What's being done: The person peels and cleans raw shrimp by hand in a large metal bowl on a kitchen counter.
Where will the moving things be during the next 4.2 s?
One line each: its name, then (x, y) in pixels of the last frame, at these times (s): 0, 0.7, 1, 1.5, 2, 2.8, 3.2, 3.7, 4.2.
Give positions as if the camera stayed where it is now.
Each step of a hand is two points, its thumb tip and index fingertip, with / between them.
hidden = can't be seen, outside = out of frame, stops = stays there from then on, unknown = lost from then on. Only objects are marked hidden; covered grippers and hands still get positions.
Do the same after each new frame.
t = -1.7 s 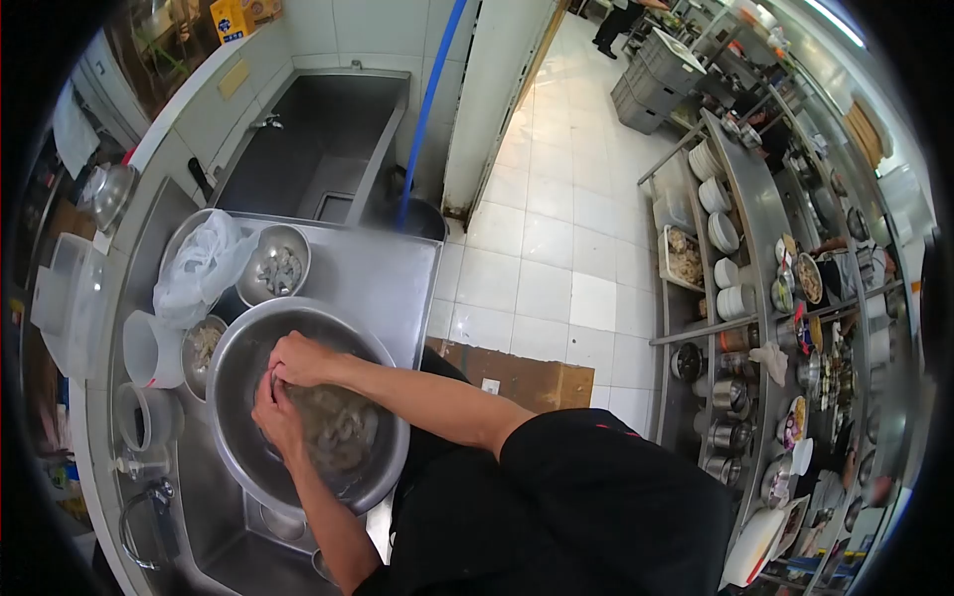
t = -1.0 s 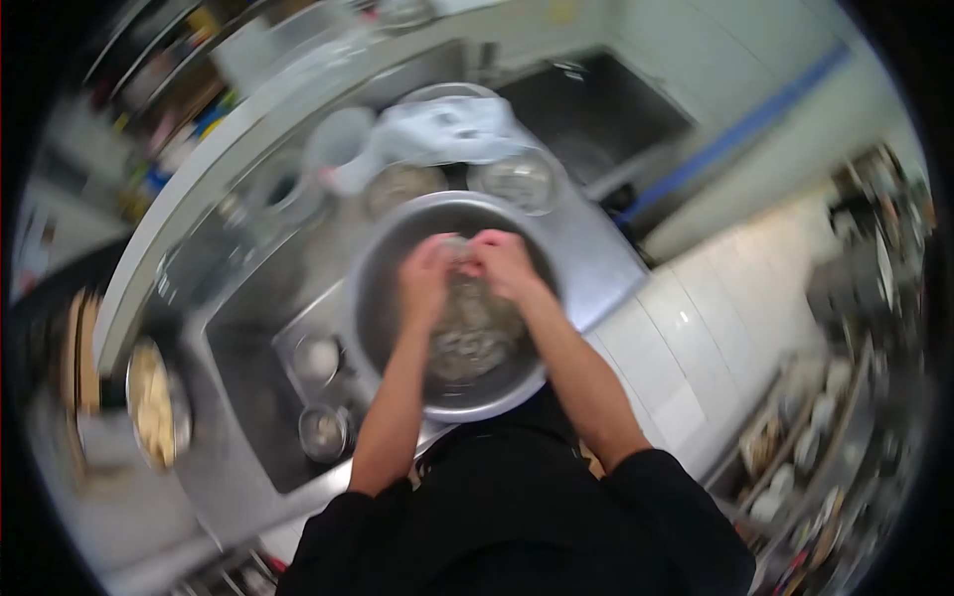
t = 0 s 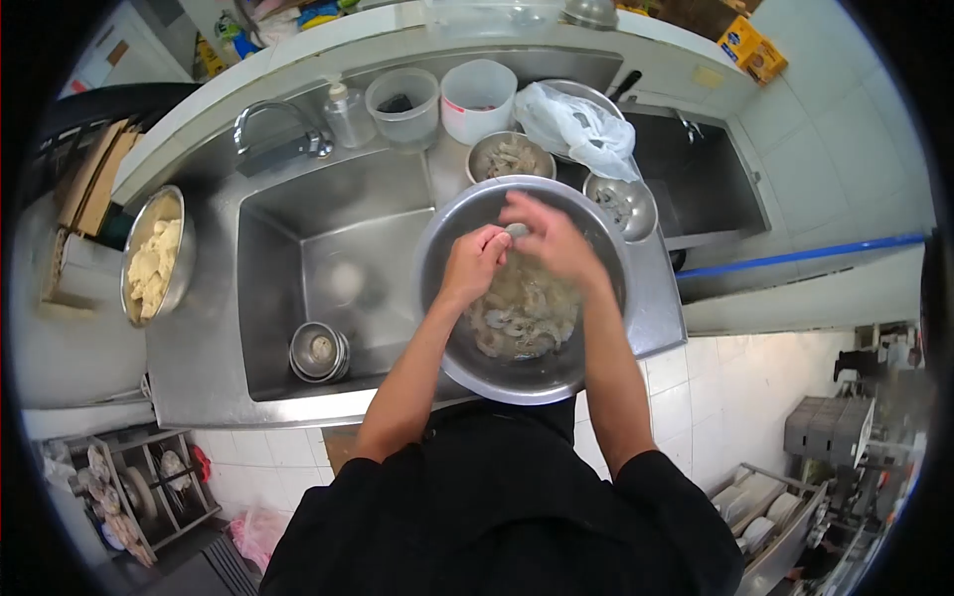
raw grey shrimp: hidden hidden (545, 262) (536, 246) hidden hidden (527, 221) (511, 213) (513, 226)
left hand: (502, 234)/(507, 246) (517, 247)/(523, 254) (531, 245)/(531, 254) (533, 249)/(534, 257) (500, 238)/(494, 237) (527, 243)/(537, 234) (524, 224)/(528, 211) (495, 232)/(497, 223) (502, 228)/(500, 241)
right hand: (522, 234)/(509, 206) (543, 302)/(531, 301) (562, 267)/(558, 267) (540, 255)/(541, 244) (547, 163)/(544, 167) (539, 234)/(529, 235) (543, 232)/(535, 221) (515, 217)/(512, 224) (514, 247)/(497, 225)

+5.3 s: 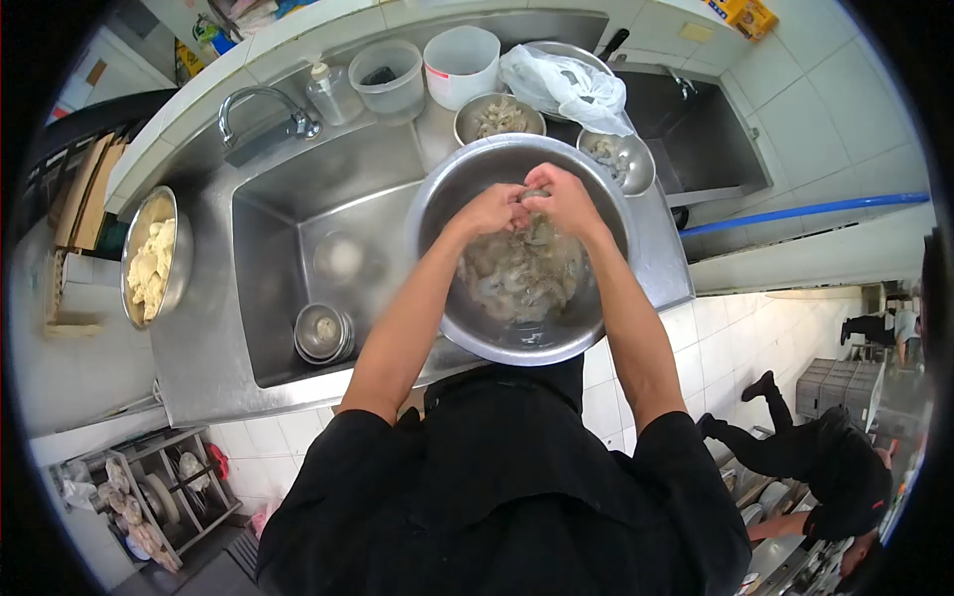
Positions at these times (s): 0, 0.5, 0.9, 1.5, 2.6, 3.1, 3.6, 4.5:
raw grey shrimp: (532, 195) (519, 192) (506, 199) hidden (527, 189) (522, 187) (514, 179) (511, 178)
left hand: (530, 211)/(535, 209) (516, 188)/(516, 182) (503, 199)/(496, 216) (501, 228)/(495, 217) (517, 191)/(523, 182) (514, 191)/(520, 180) (513, 186)/(516, 175) (503, 177)/(510, 171)
right hand: (526, 203)/(531, 184) (524, 204)/(532, 207) (511, 210)/(521, 210) (532, 161)/(531, 151) (533, 186)/(517, 177) (530, 183)/(518, 177) (525, 182)/(517, 175) (519, 183)/(509, 169)

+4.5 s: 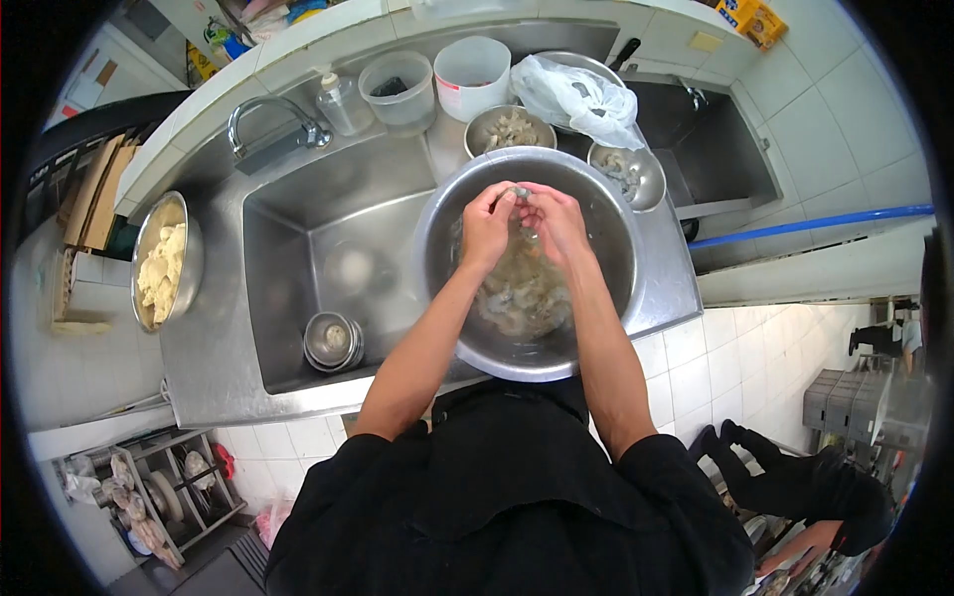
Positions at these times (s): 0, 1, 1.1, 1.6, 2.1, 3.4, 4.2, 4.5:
raw grey shrimp: (520, 194) (518, 175) (517, 181) (559, 158) hidden hidden hidden hidden
raw grey shrimp: hidden hidden hidden hidden hidden (550, 213) (534, 207) (527, 204)
left hand: (512, 193)/(519, 187) (507, 189)/(517, 202) (506, 187)/(516, 202) (534, 159)/(533, 171) (542, 215)/(536, 219) (547, 219)/(546, 219) (511, 242)/(507, 231) (525, 213)/(528, 204)
right hand: (529, 199)/(518, 185) (542, 116)/(541, 111) (536, 106)/(538, 93) (576, 165)/(567, 151) (577, 266)/(576, 254) (555, 226)/(556, 226) (535, 164)/(537, 154) (541, 204)/(532, 196)

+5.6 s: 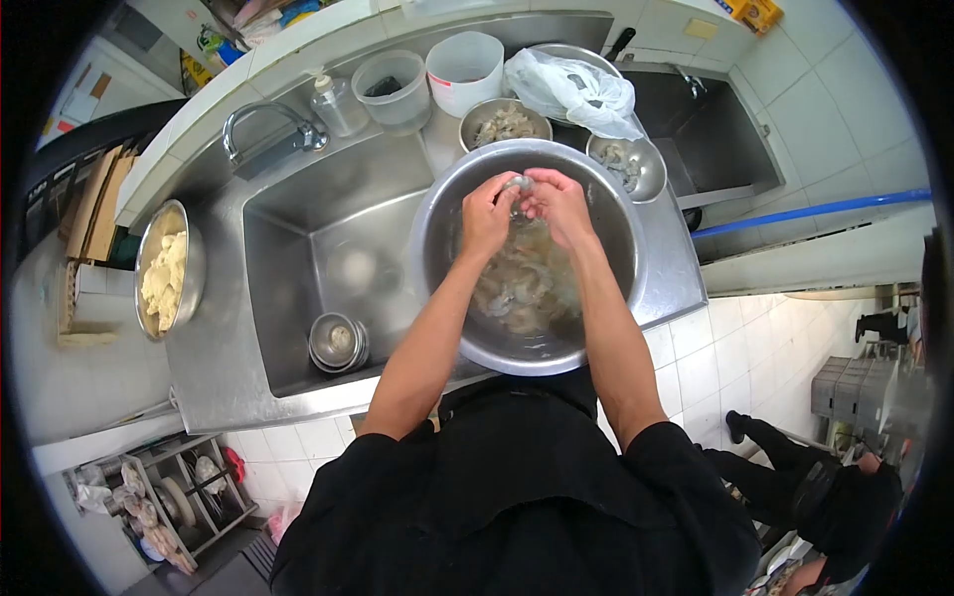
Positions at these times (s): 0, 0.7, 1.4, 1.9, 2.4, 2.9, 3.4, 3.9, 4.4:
left hand: (516, 190)/(517, 176) (513, 186)/(514, 167) (519, 189)/(523, 206) (514, 109)/(506, 101) (533, 225)/(538, 230) (529, 218)/(522, 212) (531, 226)/(531, 215) (514, 220)/(513, 221) (513, 231)/(513, 222)
right hand: (535, 189)/(524, 179) (522, 191)/(513, 179) (545, 126)/(540, 109) (630, 123)/(636, 121) (540, 279)/(555, 261) (544, 233)/(546, 222) (537, 234)/(539, 228) (520, 230)/(528, 232) (510, 115)/(521, 118)

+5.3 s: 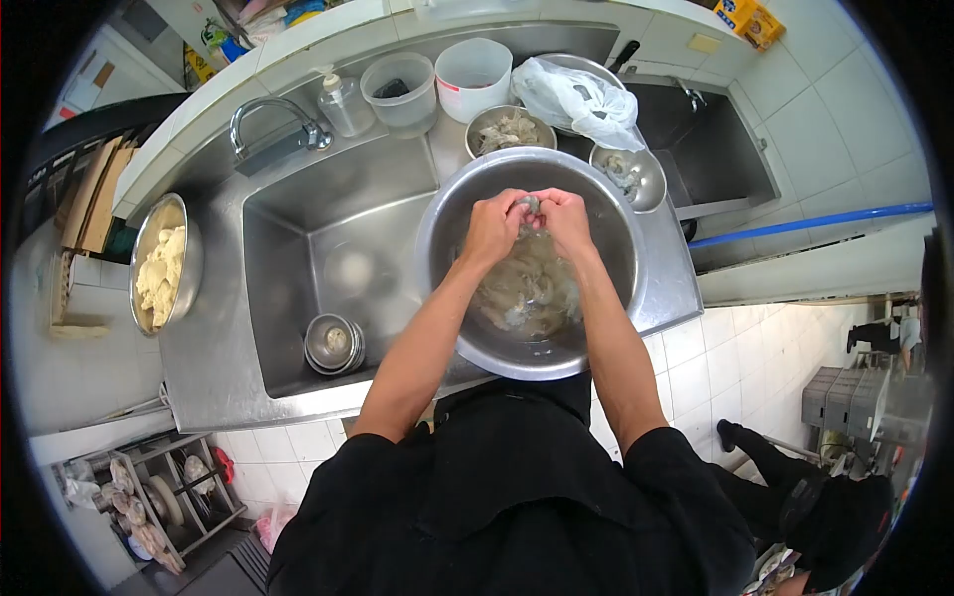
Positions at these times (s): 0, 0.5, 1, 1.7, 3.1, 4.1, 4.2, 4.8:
raw grey shrimp: hidden hidden hidden hidden hidden (533, 248) (532, 249) (543, 212)
left hand: (525, 208)/(529, 200) (521, 209)/(522, 195) (532, 199)/(533, 184) (521, 197)/(527, 201) (525, 202)/(524, 218) (526, 243)/(527, 241) (529, 242)/(528, 237) (538, 211)/(543, 200)
right hand: (538, 205)/(523, 199) (533, 202)/(521, 193) (544, 202)/(539, 190) (564, 146)/(558, 142) (570, 233)/(570, 229) (555, 181)/(558, 176) (568, 216)/(572, 209) (552, 203)/(543, 196)

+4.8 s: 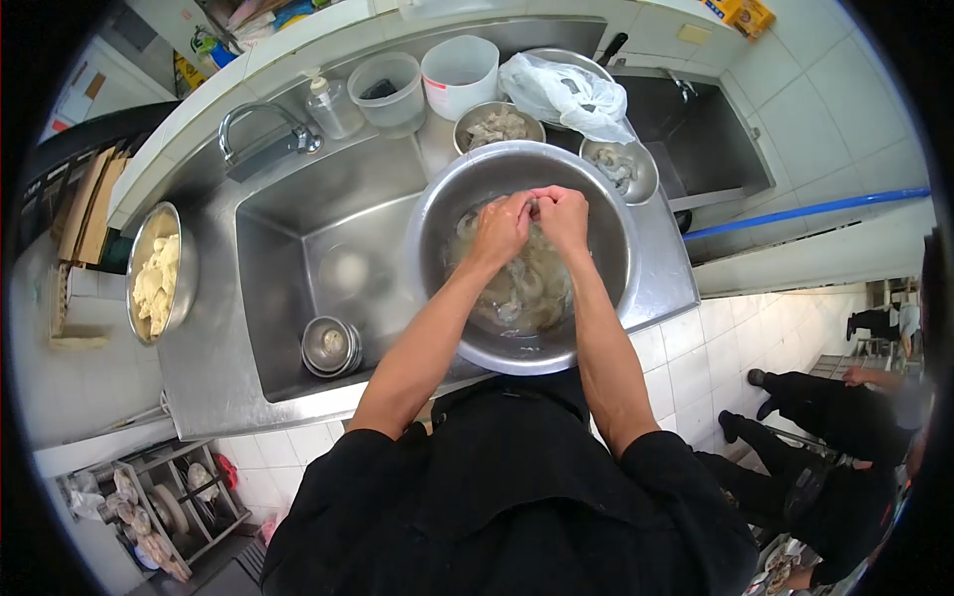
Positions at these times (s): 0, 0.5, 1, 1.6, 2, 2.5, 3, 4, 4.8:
raw grey shrimp: (534, 207) (537, 202) (532, 194) (525, 181) (520, 183) (530, 181) (606, 159) hidden hidden
left hand: (528, 206)/(533, 194) (528, 202)/(535, 194) (527, 194)/(530, 186) (518, 188)/(515, 181) (513, 181)/(511, 195) (519, 179)/(518, 189) (535, 127)/(524, 118) (512, 235)/(509, 229) (524, 248)/(525, 240)
right hand: (542, 197)/(533, 191) (545, 196)/(535, 189) (539, 190)/(534, 185) (527, 191)/(521, 182) (549, 153)/(550, 153) (532, 191)/(522, 180) (612, 153)/(600, 132) (551, 234)/(558, 234) (509, 237)/(511, 228)

